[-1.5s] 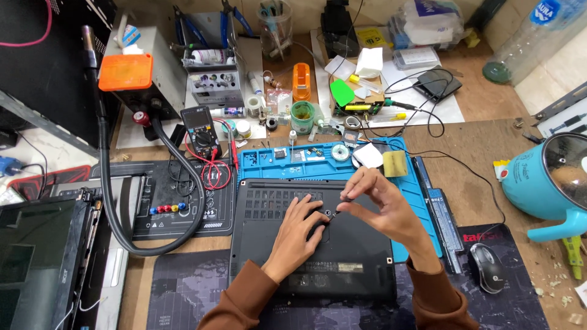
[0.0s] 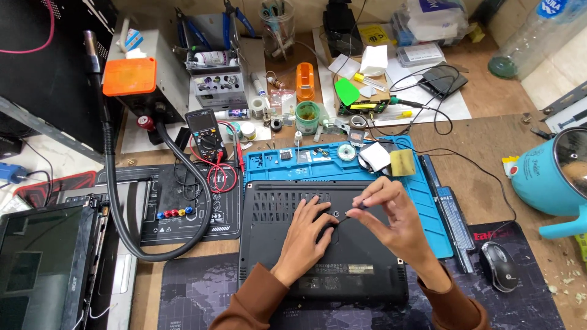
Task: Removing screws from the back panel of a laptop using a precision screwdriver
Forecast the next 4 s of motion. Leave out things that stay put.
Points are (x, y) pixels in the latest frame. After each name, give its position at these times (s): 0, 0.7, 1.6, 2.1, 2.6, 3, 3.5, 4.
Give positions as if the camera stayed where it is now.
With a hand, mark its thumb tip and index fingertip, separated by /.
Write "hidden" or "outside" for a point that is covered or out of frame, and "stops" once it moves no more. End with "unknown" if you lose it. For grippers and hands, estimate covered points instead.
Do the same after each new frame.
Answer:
blue-handled precision screwdriver: (355, 211) (344, 211) (349, 212) (371, 200) (381, 209) stops
left hand: (332, 227)/(337, 224) (332, 228)/(336, 223) (333, 228)/(334, 227) (334, 227)/(333, 230) (335, 226)/(332, 226) (326, 194)/(319, 203) (327, 172)/(326, 172) (334, 167)/(332, 168)
right hand: (354, 216)/(368, 204) (349, 216)/(351, 204) (356, 220)/(360, 206) (369, 206)/(362, 187) (366, 206)/(349, 193) (368, 207)/(351, 193) (367, 205)/(352, 192) (370, 201)/(356, 188)

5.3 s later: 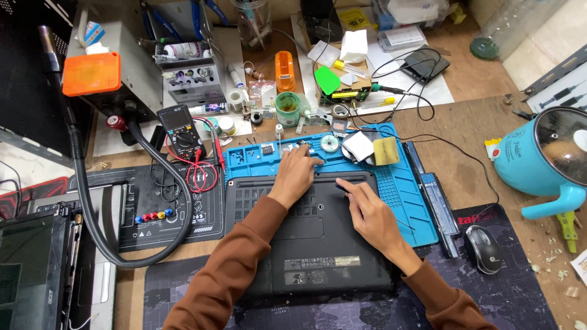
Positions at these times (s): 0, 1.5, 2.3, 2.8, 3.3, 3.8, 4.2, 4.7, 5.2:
blue-handled precision screwdriver: (367, 202) (327, 195) (237, 214) (231, 211) (221, 211) (222, 210) (208, 214) (214, 210) (214, 211)
left hand: (312, 164)/(320, 166) (238, 220)/(250, 212) (226, 225)/(235, 220) (230, 226)/(236, 223) (236, 225)/(236, 223) stops
right hand: (352, 196)/(336, 181) (320, 194)/(308, 184) (243, 211)/(250, 198) (230, 214)/(236, 201) (222, 212)/(222, 199) (223, 211)/(221, 199) (204, 213)/(203, 207) (214, 208)/(214, 197) (211, 213)/(214, 203)

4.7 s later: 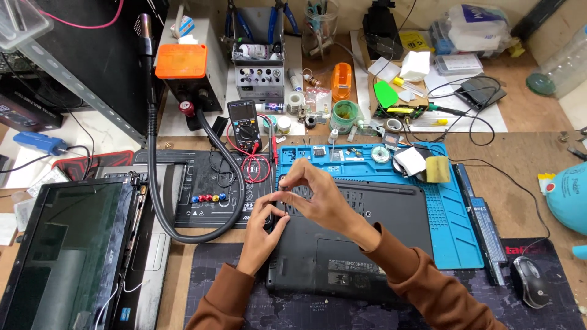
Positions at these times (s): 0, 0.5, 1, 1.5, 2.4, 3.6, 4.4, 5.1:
left hand: (287, 217)/(283, 217) (288, 217)/(285, 216) (289, 217)/(284, 216) (289, 216)/(283, 217) (287, 216)/(283, 219) (285, 217)/(284, 205) (287, 217)/(284, 219) (287, 217)/(285, 219)

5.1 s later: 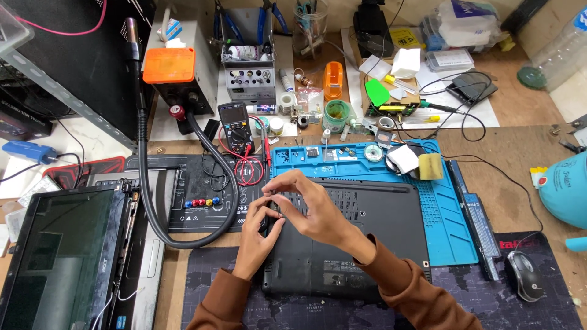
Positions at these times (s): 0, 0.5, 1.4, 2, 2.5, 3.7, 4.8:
blue-handled precision screwdriver: (272, 199) (272, 201) (276, 201) (281, 196) (300, 190) (393, 191) (410, 192)
left hand: (281, 219)/(279, 221) (282, 219)/(278, 219) (283, 221)/(280, 217) (281, 219)/(281, 215) (281, 218)/(282, 216) (304, 193)/(303, 200) (352, 166)/(354, 165)
right hand: (275, 197)/(267, 189) (268, 207)/(268, 195) (278, 199)/(270, 185) (284, 195)/(279, 179) (299, 194)/(293, 178) (380, 190)/(368, 180) (390, 183)/(380, 171)

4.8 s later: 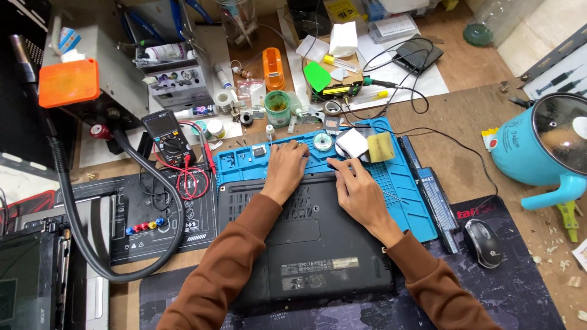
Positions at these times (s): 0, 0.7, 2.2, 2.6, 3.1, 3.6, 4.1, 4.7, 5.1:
blue-handled precision screwdriver: (360, 180) (359, 179) (356, 179) (357, 180) (356, 181) (325, 193) (283, 217) (273, 213) (273, 212)
left hand: (306, 158)/(307, 157) (304, 162)/(305, 159) (315, 157)/(311, 160) (304, 158)/(304, 160) (274, 187)/(268, 198) (270, 223)/(276, 219) (261, 228)/(271, 219) (269, 228)/(270, 227) (270, 230)/(270, 229)
right hand: (339, 173)/(327, 162) (339, 173)/(327, 161) (337, 174)/(325, 163) (336, 174)/(324, 163) (336, 177)/(322, 166) (314, 192)/(306, 180) (287, 212)/(302, 198) (275, 211)/(283, 197) (275, 209)/(283, 194)

